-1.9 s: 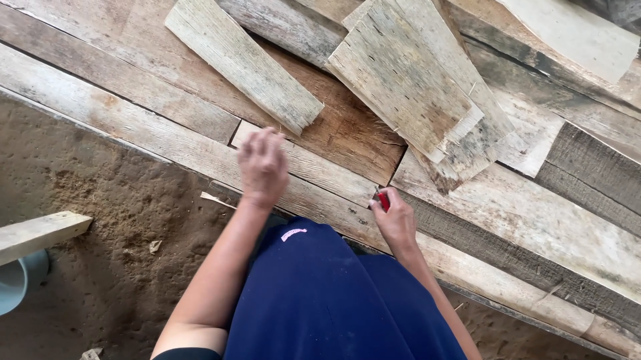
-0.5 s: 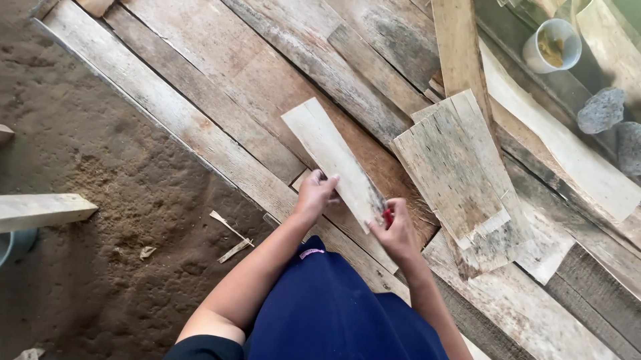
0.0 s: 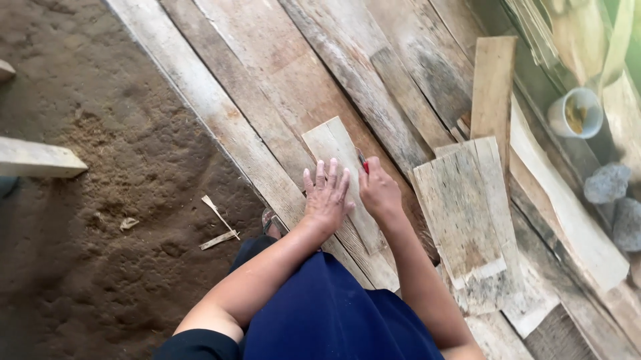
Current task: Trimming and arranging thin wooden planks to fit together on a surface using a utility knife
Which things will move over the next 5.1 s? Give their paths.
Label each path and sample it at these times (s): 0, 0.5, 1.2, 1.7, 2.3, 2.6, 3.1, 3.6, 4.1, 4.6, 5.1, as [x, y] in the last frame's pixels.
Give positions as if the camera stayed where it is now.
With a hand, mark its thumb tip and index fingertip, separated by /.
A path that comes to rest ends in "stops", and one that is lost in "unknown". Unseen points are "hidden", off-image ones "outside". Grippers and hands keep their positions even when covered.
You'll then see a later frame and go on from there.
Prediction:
red utility knife: [365, 165] [340, 133] [351, 151] [360, 169] [364, 180] [365, 184] [370, 198] [376, 213] [389, 231] [395, 212] [389, 221]
short pale plank with a dark-stained end: [346, 180] [345, 181] [348, 178] [346, 177] [339, 167] [335, 164] [335, 165] [335, 164] [338, 163] [341, 166] [330, 164]
left hand: [352, 205]/[345, 172] [353, 207]/[349, 173] [355, 206]/[348, 168] [353, 205]/[347, 166] [348, 196]/[340, 158] [345, 192]/[347, 155] [344, 195]/[347, 158] [343, 195]/[346, 158] [345, 193]/[348, 156] [345, 192]/[347, 153] [308, 130]/[308, 115]
right hand: [362, 170]/[366, 170] [341, 140]/[347, 136] [352, 161]/[360, 160] [361, 178]/[368, 177] [365, 189]/[372, 188] [365, 192]/[372, 192] [370, 206]/[377, 208] [377, 221]/[383, 225] [387, 239]/[393, 240] [387, 216]/[396, 217] [371, 221]/[388, 217]

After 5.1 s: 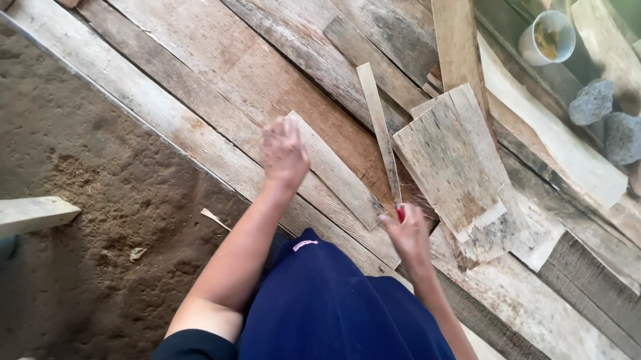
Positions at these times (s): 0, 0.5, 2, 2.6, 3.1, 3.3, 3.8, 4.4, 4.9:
red utility knife: [401, 213] [396, 222] [456, 340] [460, 332] [411, 276] [382, 255] [373, 256] [368, 257] [384, 269]
short pale plank with a dark-stained end: [330, 172] [331, 161] [411, 288] [408, 283] [398, 286] [392, 290] [392, 290] [390, 291] [388, 296]
narrow tapered wood strip: [380, 130] [340, 144] stops
left hand: [300, 143]/[296, 127] [276, 118]/[270, 113] [360, 261]/[372, 250] [357, 257]/[365, 243] [366, 277]/[373, 272] [361, 267]/[364, 262] [358, 262]/[356, 236] [355, 261]/[352, 238] [354, 261]/[351, 240]
right hand: [383, 217]/[399, 208] [374, 219]/[394, 209] [446, 326]/[456, 323] [448, 321]/[456, 319] [407, 280]/[409, 270] [384, 261]/[382, 250] [374, 262]/[373, 252] [372, 265]/[372, 261] [378, 270]/[372, 264]

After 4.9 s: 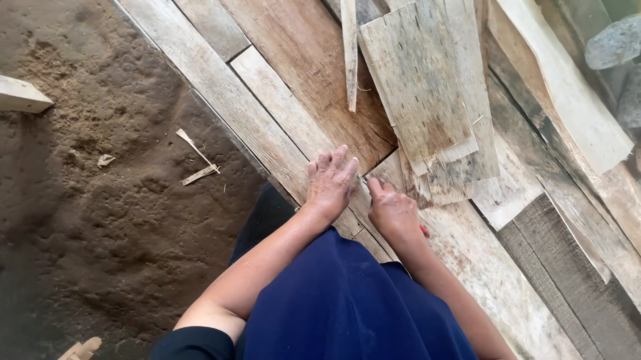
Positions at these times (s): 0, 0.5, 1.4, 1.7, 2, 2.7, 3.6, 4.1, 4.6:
red utility knife: [386, 198] [403, 194] [369, 207] [371, 207] [369, 207] [363, 206] [379, 188] [386, 195] [439, 266]
short pale plank with a dark-stained end: [386, 226] [382, 223] [416, 232] [427, 230] [429, 224] [430, 224] [432, 226] [440, 230] [449, 241]
left hand: [354, 187]/[354, 163] [352, 189]/[354, 169] [354, 188]/[364, 170] [355, 191]/[366, 175] [357, 191]/[369, 174] [355, 191]/[368, 174] [366, 175]/[368, 174] [355, 161]/[372, 153] [370, 207]/[387, 189]
right hand: [379, 198]/[373, 192] [388, 186]/[379, 181] [364, 198]/[368, 198] [365, 196]/[368, 199] [367, 197]/[370, 200] [364, 195]/[366, 200] [370, 186]/[378, 186] [376, 193]/[380, 189] [424, 270]/[439, 262]

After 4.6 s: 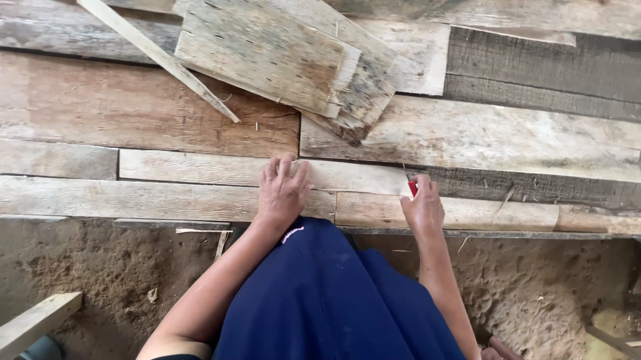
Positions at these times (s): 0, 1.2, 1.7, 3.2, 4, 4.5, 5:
red utility knife: [413, 186] [434, 180] [403, 116] [372, 79] [413, 77] [411, 81] [408, 98]
short pale plank with a dark-stained end: [361, 177] [371, 175] [362, 199] stops
narrow tapered wood strip: [160, 57] [160, 57] [160, 57] [202, 74] [210, 109] [211, 125] [211, 125]
stack of wide speckled veneer sheets: [282, 58] [282, 58] [282, 58] [290, 70] [320, 21] [311, 25] [315, 53]
left hand: [308, 188]/[306, 165] [308, 185]/[305, 162] [295, 144]/[279, 125] [286, 116]/[274, 116] [260, 143]/[250, 140] [287, 123]/[263, 115] [272, 85]/[283, 86]
right hand: [403, 199]/[411, 182] [413, 191]/[429, 180] [385, 126]/[398, 116] [344, 98]/[363, 71] [375, 73]/[395, 65] [375, 77]/[394, 69] [378, 97]/[394, 89]

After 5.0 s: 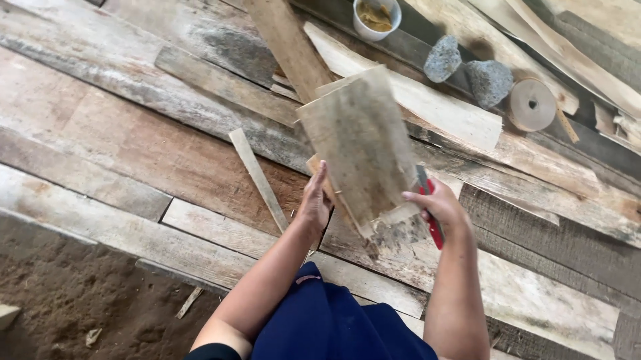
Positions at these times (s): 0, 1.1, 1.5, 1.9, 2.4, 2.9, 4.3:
red utility knife: [429, 205] [526, 270] [595, 306] [525, 312] [507, 302] [528, 284] [628, 343]
stack of wide speckled veneer sheets: [359, 150] [418, 205] [498, 254] [503, 257] [463, 242] [438, 238] outside
left hand: [326, 166]/[328, 167] [415, 250]/[409, 246] [497, 279]/[481, 274] [505, 285]/[483, 279] [443, 279]/[447, 278] [407, 260]/[403, 256] [465, 283]/[463, 265]
right hand: [404, 198]/[418, 195] [515, 257]/[522, 257] [570, 298]/[581, 294] [522, 312]/[529, 285] [493, 310]/[504, 278] [519, 268]/[513, 260] outside

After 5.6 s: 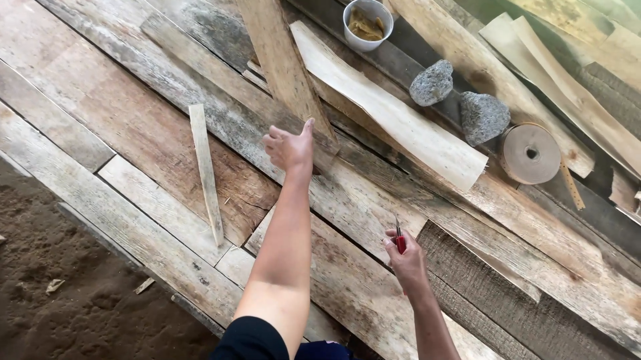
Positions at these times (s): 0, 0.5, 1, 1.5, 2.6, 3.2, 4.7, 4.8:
red utility knife: [401, 243] [490, 195] [483, 226] [434, 304] [558, 307] outside [512, 193] [516, 189]
long narrow grey-brown strip: [238, 92] [228, 72] [207, 105] [278, 187] [446, 195] [454, 44] [242, 208] [242, 208]
long tan plank: [280, 60] [280, 60] [261, 64] [336, 180] [582, 72] [597, 64] [614, 117] [614, 117]
long cream wavy veneer sheet: [387, 112] [387, 112] [403, 111] [367, 162] [560, 117] outside [609, 32] [609, 32]
left hand: [311, 123]/[274, 129] [304, 121]/[280, 125] [300, 168]/[278, 156] [372, 245]/[352, 226] [492, 251]/[500, 245] [549, 159]/[543, 153] [458, 234]/[445, 225] [463, 230]/[443, 220]
right hand: [387, 242]/[387, 235] [470, 182]/[485, 185] [481, 207]/[486, 208] [432, 285]/[431, 287] [569, 292]/[553, 276] outside [503, 201]/[510, 164] [503, 196]/[508, 161]

